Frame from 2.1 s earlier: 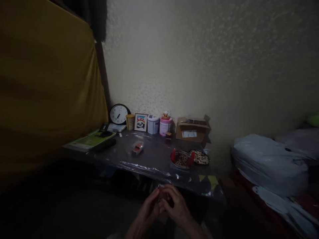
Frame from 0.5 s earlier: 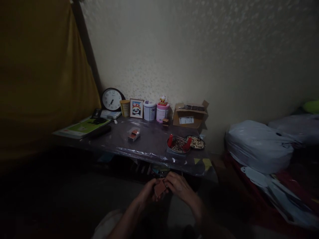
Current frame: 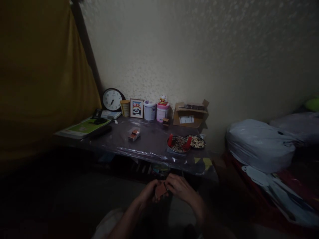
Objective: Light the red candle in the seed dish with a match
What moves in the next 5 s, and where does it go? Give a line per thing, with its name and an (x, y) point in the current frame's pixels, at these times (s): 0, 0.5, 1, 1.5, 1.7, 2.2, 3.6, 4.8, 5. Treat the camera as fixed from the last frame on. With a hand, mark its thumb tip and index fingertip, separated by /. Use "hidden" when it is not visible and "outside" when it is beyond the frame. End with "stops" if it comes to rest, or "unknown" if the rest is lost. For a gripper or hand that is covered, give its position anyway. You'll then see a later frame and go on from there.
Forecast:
small brown matchbox: (160, 190) (161, 190) (160, 187) (161, 186) (161, 186) (160, 185) (160, 174) stops
wooden matchstick: hidden hidden hidden hidden hidden hidden (167, 170) (161, 174) (161, 174)
left hand: (161, 183)/(168, 186) (161, 182)/(169, 181) (159, 181)/(166, 177) (159, 180)/(165, 176) (159, 180)/(165, 176) (159, 179)/(165, 175) (156, 173)/(158, 164) (155, 170)/(157, 165) (155, 169)/(158, 167)
right hand: (168, 185)/(166, 187) (168, 185)/(167, 187) (171, 183)/(166, 185) (169, 179)/(167, 183) (168, 180)/(167, 184) (168, 179)/(165, 182) (171, 169)/(171, 172) (162, 174)/(163, 175) (163, 174)/(163, 175)

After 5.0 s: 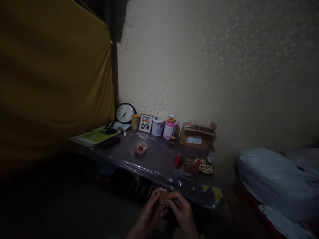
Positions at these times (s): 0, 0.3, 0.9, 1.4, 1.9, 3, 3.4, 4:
small brown matchbox: (163, 197) (164, 199) (165, 206) (164, 201) (165, 198) (167, 193) (165, 192) (145, 202)
wooden matchstick: (166, 200) (166, 198) (167, 196) hidden hidden (181, 185) (187, 183) (192, 176)
left hand: (160, 193)/(162, 190) (160, 193)/(163, 192) (162, 202)/(165, 196) (162, 208)/(165, 194) (162, 201)/(166, 193) (166, 193)/(168, 191) (163, 192)/(166, 189) (143, 201)/(147, 198)
right hand: (168, 200)/(168, 201) (168, 200)/(169, 200) (170, 195)/(170, 197) (173, 201)/(167, 201) (174, 198)/(169, 197) (187, 191)/(182, 188) (192, 185)/(188, 184) (199, 179)/(195, 178)

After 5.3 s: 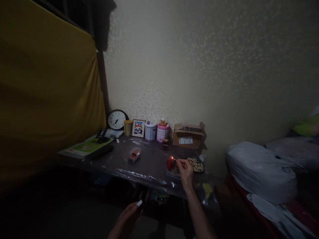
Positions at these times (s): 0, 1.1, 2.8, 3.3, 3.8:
small brown matchbox: (139, 206) (139, 205) (139, 206) (147, 204) (156, 202)
wooden matchstick: (174, 159) (172, 157) (204, 170) (200, 163) hidden
right hand: (177, 161)/(178, 161) (175, 159)/(175, 160) (205, 169)/(205, 170) (202, 162)/(201, 163) (166, 192)/(164, 193)

